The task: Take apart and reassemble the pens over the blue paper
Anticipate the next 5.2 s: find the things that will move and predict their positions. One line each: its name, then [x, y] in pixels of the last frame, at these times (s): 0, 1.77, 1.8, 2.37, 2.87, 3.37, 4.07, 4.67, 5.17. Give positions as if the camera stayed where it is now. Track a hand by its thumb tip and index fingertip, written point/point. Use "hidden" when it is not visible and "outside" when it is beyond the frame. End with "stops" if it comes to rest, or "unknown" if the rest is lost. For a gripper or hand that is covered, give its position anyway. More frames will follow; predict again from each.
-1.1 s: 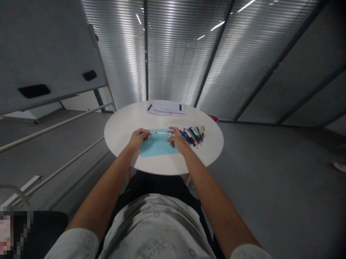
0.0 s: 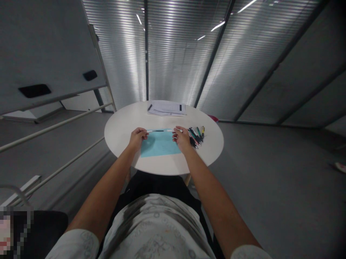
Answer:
white pen rear barrel: [178, 130] [173, 134] [174, 134] [171, 134] stops
white pen front section: [149, 131] [152, 139] [152, 139] [152, 137] [154, 137] [153, 136] [153, 136] [151, 134] [154, 135]
thin dark pen refill: [159, 131] [158, 139] [158, 139] [156, 140] [155, 142] [155, 142] [160, 139] [175, 131] [174, 135]
left hand: [147, 132]/[146, 132] [157, 139]/[156, 139] [157, 140]/[156, 139] [151, 139]/[154, 137] [141, 133]/[145, 133] [147, 134]/[150, 133] [151, 136]/[153, 135] [149, 135]/[153, 133] [152, 137]/[156, 132]
right hand: [174, 129]/[177, 127] [174, 132]/[176, 130] [174, 132]/[176, 130] [174, 136]/[173, 135] [177, 135]/[175, 134] [169, 137]/[167, 136] [165, 139]/[164, 139] [175, 130]/[173, 127] [179, 124]/[177, 132]

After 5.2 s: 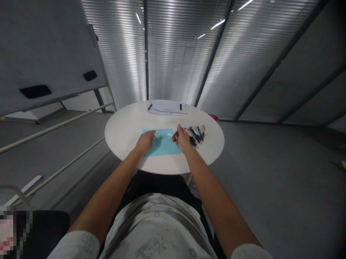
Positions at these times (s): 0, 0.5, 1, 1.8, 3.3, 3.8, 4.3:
white pen front section: [155, 135] [160, 135] [156, 133] [161, 137] stops
thin dark pen refill: [175, 135] [170, 135] [169, 138] [167, 136] [164, 136] stops
left hand: [153, 137]/[156, 132] [160, 140]/[162, 134] [155, 138]/[159, 133] [160, 139]/[160, 137] [161, 140]/[160, 140] [161, 141]/[161, 139] [160, 140]/[160, 137]
right hand: [179, 123]/[177, 132] [174, 125]/[168, 133] [172, 127]/[170, 134] [172, 126]/[168, 132] [162, 137]/[161, 134] [164, 135]/[165, 135] [166, 133]/[166, 134]

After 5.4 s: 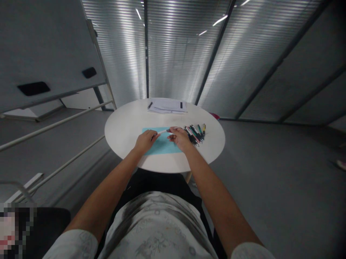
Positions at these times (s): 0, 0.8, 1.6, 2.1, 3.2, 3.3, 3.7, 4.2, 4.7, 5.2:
white pen rear barrel: [171, 134] [171, 134] [171, 134] [171, 134] [172, 134] [173, 131] [183, 126] [181, 126] stops
right hand: [170, 128]/[171, 129] [174, 125]/[171, 129] [181, 121]/[178, 127] [172, 126]/[170, 130] [174, 135]/[173, 134] [174, 133]/[174, 132] [185, 124]/[183, 122] [184, 121]/[182, 125] [187, 120]/[181, 124] [182, 121]/[177, 123]

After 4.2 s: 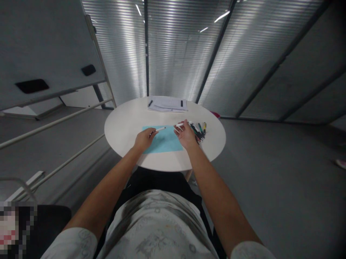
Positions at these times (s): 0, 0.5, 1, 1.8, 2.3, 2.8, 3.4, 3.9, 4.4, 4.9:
white pen rear barrel: [181, 124] [182, 124] [179, 125] [177, 127] [174, 128] [173, 128] [172, 130] [169, 133] [167, 131] [167, 130]
left hand: [157, 132]/[156, 131] [158, 133]/[157, 131] [158, 133]/[158, 132] [158, 134]/[158, 133] [158, 134]/[158, 132] [158, 133]/[158, 131] [158, 135]/[158, 134] [160, 137]/[160, 138] [158, 135]/[158, 135] [157, 134]/[157, 134]
right hand: [185, 119]/[182, 123] [188, 118]/[182, 122] [183, 119]/[178, 121] [172, 127]/[177, 123] [179, 123]/[176, 131] [177, 123]/[177, 125] [176, 124]/[176, 131] [174, 125]/[173, 132] [172, 126]/[171, 129] [171, 127]/[171, 127]

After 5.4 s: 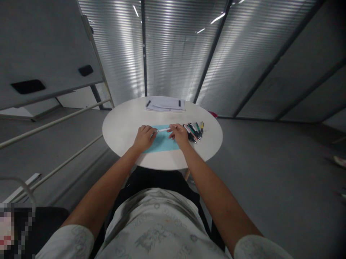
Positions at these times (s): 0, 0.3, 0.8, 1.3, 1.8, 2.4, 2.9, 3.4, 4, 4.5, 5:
white pen rear barrel: [165, 129] [165, 131] [164, 130] [165, 130] [165, 128] [164, 129] [165, 129] [165, 128] [181, 130] stops
white pen front section: [156, 131] [156, 132] [155, 131] [156, 130] [155, 130] [155, 130] [156, 132] [156, 130] [175, 136] stops
left hand: [156, 133]/[157, 131] [156, 134]/[157, 132] [155, 133]/[156, 132] [155, 132]/[156, 132] [155, 132]/[155, 131] [155, 132]/[155, 132] [155, 133]/[155, 133] [156, 133]/[156, 132] [149, 134]/[149, 136] stops
right hand: [170, 124]/[170, 129] [170, 125]/[172, 133] [169, 125]/[170, 131] [169, 124]/[170, 130] [167, 126]/[169, 128] [165, 128]/[166, 129] [166, 129]/[166, 127] [167, 125]/[168, 127] [188, 119]/[186, 123] [190, 121]/[187, 126] [194, 119]/[188, 127]

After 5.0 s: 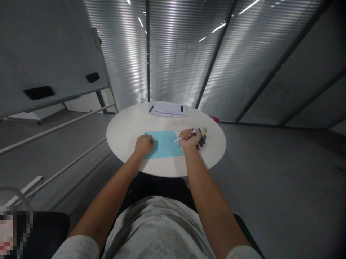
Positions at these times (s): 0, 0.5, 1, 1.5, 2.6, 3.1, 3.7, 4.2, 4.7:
white pen rear barrel: [185, 136] [184, 136] [181, 134] [176, 126] [177, 130] [177, 133] [181, 133] [181, 134] [182, 136]
white pen front section: [177, 140] [176, 141] [173, 136] [169, 133] [172, 140] [174, 142] hidden hidden hidden
right hand: [197, 126]/[192, 134] [196, 127]/[191, 133] [189, 122]/[181, 128] [170, 128]/[170, 130] [171, 130]/[177, 123] [174, 128]/[178, 124] [182, 136]/[180, 132] [183, 137]/[182, 135] [183, 137]/[179, 136]

